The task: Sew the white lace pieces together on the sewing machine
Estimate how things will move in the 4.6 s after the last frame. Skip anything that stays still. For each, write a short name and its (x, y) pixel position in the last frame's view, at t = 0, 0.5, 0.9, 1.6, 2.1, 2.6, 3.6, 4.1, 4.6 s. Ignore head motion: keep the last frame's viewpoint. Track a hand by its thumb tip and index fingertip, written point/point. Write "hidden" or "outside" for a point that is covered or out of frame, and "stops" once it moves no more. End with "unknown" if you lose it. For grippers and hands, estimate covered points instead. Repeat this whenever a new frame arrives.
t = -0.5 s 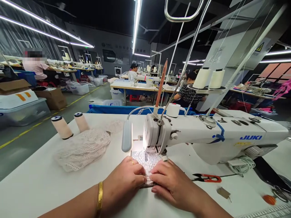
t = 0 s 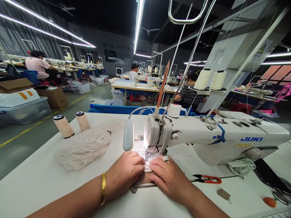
white lace piece: (146, 159) (146, 158) (142, 153) (141, 168) (148, 182) (149, 179) (147, 168) (146, 162) (145, 159)
left hand: (142, 168)/(146, 173) (143, 169)/(147, 173) (143, 163)/(145, 168) (143, 162)/(134, 169) (144, 171)/(149, 173) (144, 175)/(148, 176) (144, 180)/(146, 185) (143, 175)/(147, 179) (142, 172)/(147, 178)
right hand: (151, 175)/(149, 174) (152, 173)/(150, 174) (152, 169)/(148, 163) (153, 173)/(146, 169) (162, 174)/(151, 173) (158, 182)/(147, 182) (159, 181)/(148, 183) (158, 177)/(148, 175) (158, 173)/(147, 172)

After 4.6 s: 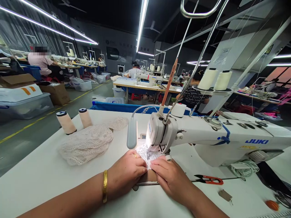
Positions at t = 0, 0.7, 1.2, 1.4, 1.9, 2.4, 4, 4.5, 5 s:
white lace piece: (147, 157) (145, 153) (136, 167) (138, 171) (139, 187) (147, 193) (158, 196) (154, 185) (154, 180)
left hand: (144, 170)/(149, 176) (141, 158)/(145, 159) (130, 163)/(129, 162) (135, 158)/(134, 152) (133, 164)/(134, 165) (142, 164)/(145, 171) (146, 177)/(144, 180) (148, 169)/(146, 177) (147, 167)/(148, 171)
right hand: (159, 171)/(149, 170) (158, 165)/(149, 158) (146, 189)/(132, 185) (142, 202)/(133, 198) outside/(139, 213) (155, 171)/(154, 176) (156, 171)/(156, 175) (155, 167)/(153, 169) (155, 168)/(148, 170)

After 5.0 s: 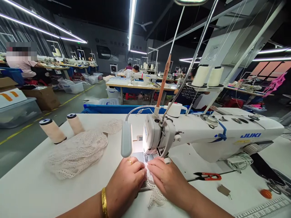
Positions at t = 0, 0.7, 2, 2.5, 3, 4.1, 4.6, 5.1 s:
white lace piece: (154, 185) (155, 180) (153, 170) (152, 168) (151, 166) (149, 163) (142, 163) (142, 164)
left hand: (145, 172)/(147, 176) (147, 169)/(145, 176) (146, 164)/(147, 166) (146, 173)/(148, 180) (144, 168)/(146, 173) (140, 158)/(143, 159) (137, 176)/(132, 182) (143, 173)/(147, 180)
right hand: (154, 171)/(147, 174) (156, 167)/(149, 167) (155, 161)/(153, 168) (150, 187)/(154, 186) (152, 179)/(151, 178) (153, 171)/(148, 166) (154, 174)/(147, 172) (154, 173)/(154, 182)

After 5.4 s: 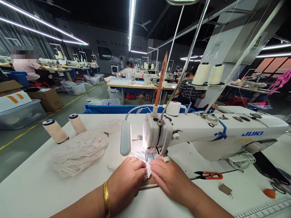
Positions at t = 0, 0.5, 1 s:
white lace piece: (142, 163) (140, 163) (137, 156)
left hand: (143, 171)/(149, 176) (143, 178)/(149, 186) (143, 165)/(146, 170)
right hand: (154, 171)/(154, 178) (156, 173)/(150, 178) (155, 164)/(149, 163)

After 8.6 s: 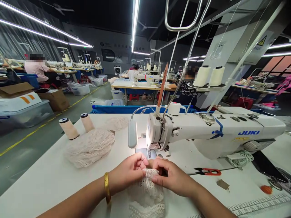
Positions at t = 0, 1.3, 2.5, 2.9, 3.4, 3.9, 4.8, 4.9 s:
white lace piece: (147, 193) (154, 190) (152, 187) (153, 182) (152, 179) (152, 178) (152, 160) (150, 157)
left hand: (151, 176)/(147, 167) (149, 171)/(150, 175) (147, 165)/(149, 169) (147, 165)/(149, 170) (148, 165)/(149, 168) (148, 165)/(151, 167) unknown
right hand: (149, 181)/(158, 177) (153, 170)/(153, 172) (153, 163)/(153, 165) (156, 164)/(153, 171) (158, 160)/(151, 160) (159, 159)/(152, 159) (159, 163)/(155, 166) (160, 156)/(155, 159)

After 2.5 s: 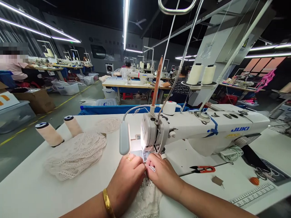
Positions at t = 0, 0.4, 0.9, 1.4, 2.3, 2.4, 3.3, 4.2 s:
white lace piece: (148, 193) (149, 187) (149, 184) (148, 182) (147, 163) stops
right hand: (149, 166)/(149, 168) (152, 167)/(149, 174) (154, 162)/(147, 163) (155, 161)/(147, 161) (155, 166)/(151, 170) (156, 159)/(151, 162) (154, 160)/(152, 166) (151, 169)/(155, 176)

